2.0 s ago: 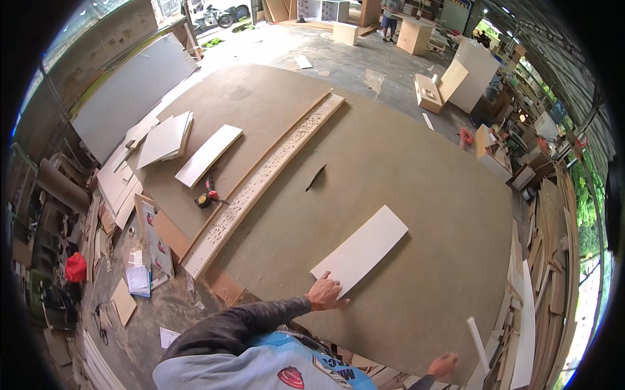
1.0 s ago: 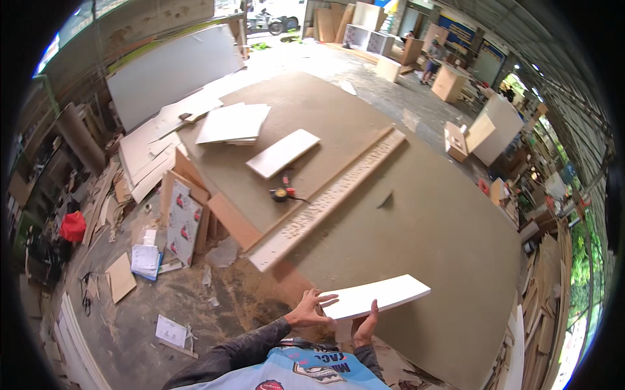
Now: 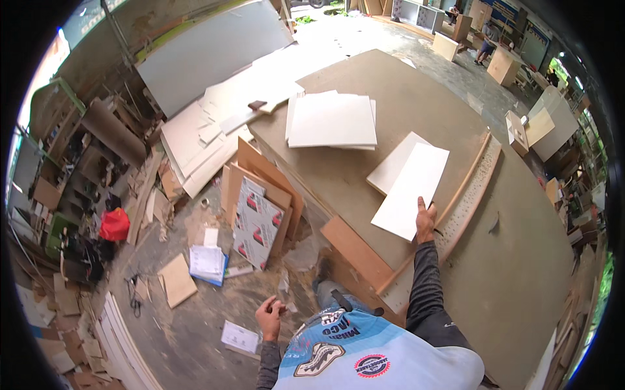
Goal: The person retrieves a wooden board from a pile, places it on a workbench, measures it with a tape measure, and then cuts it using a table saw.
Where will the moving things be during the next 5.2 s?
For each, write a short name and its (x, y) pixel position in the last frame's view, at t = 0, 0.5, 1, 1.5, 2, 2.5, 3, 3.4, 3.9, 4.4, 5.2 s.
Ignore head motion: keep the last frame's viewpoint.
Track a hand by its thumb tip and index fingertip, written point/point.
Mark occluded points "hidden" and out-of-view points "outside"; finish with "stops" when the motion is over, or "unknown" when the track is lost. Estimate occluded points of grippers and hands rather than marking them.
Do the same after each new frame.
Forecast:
long white board: (411, 190) (403, 158) stops
stack of wide white panels: (332, 121) (332, 121) (332, 121) (332, 121) (332, 121) (332, 121) (332, 121) (332, 121) (332, 121) (332, 121) (365, 106)
left hand: (280, 301)/(278, 296) (256, 273)/(258, 272) (276, 247)/(269, 252) (292, 308)/(290, 306) (351, 329)/(346, 330) (335, 353)/(331, 354) (339, 361)/(338, 364) (314, 349)/(311, 350) (289, 364)/(289, 366) (256, 311)/(259, 315) (245, 276)/(248, 281)
right hand: (419, 197)/(425, 204) (422, 191)/(422, 196) (416, 362)/(406, 362) (399, 380)/(393, 380) outside outside (496, 376)/(496, 381) (440, 316)/(439, 308) (388, 229)/(381, 229) (333, 154)/(337, 160) (369, 121)/(366, 125)

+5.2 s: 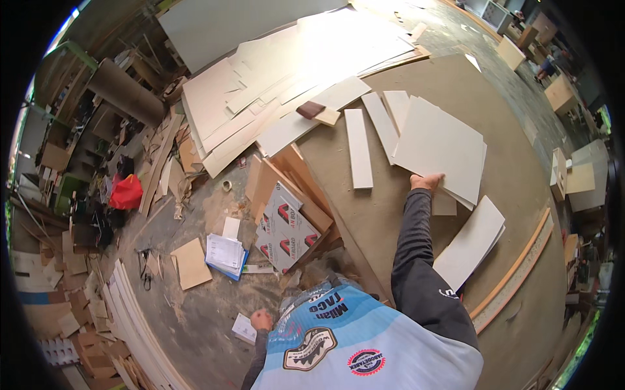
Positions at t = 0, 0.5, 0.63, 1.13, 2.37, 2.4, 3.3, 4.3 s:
long white board: (471, 244) (471, 244) (471, 244) (471, 244) (472, 240) (471, 240) (513, 177) (513, 177)
stack of long white boards: (478, 249) (478, 249) (478, 249) (478, 249) (470, 246) (469, 246) (512, 182) (512, 182)
stack of wide white panels: (440, 150) (432, 147) (432, 147) (438, 137) (481, 112) stops
narrow white plank: (358, 148) (358, 148) (354, 145) (397, 112) (445, 102) stops
black and yellow tape measure: (448, 313) (448, 313) (448, 313) (448, 313) (448, 313) (448, 313) (448, 313) (380, 272)
left hand: (264, 308)/(266, 312) (330, 162)/(318, 155) (345, 149)/(328, 136) (383, 135)/(379, 116) (382, 191)/(388, 173) (378, 194)/(384, 175) (263, 217)/(257, 206) (257, 272)/(258, 276)
right hand: (437, 170)/(430, 167) (417, 204)/(443, 208) (413, 197)/(441, 200) (434, 180)/(454, 184) (410, 269)/(442, 274) (409, 269)/(440, 273) (476, 222)/(484, 226) (377, 264)/(393, 260)

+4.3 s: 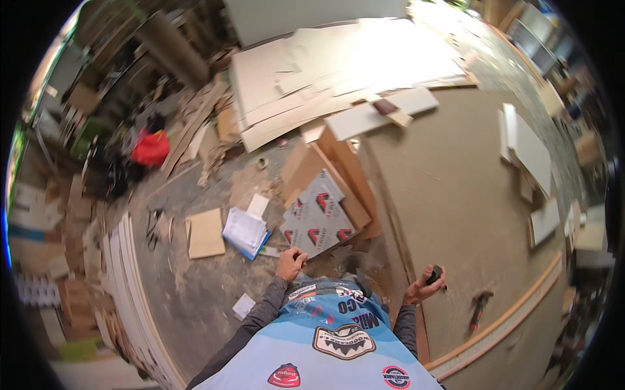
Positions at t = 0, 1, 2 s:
black and yellow tape measure: (434, 275) (320, 223) (313, 124)
left hand: (304, 253)/(303, 257) (96, 206)/(106, 208) (284, 14)/(284, 18)
right hand: (430, 267)/(441, 268) (319, 214)/(328, 225) (314, 120)/(318, 133)

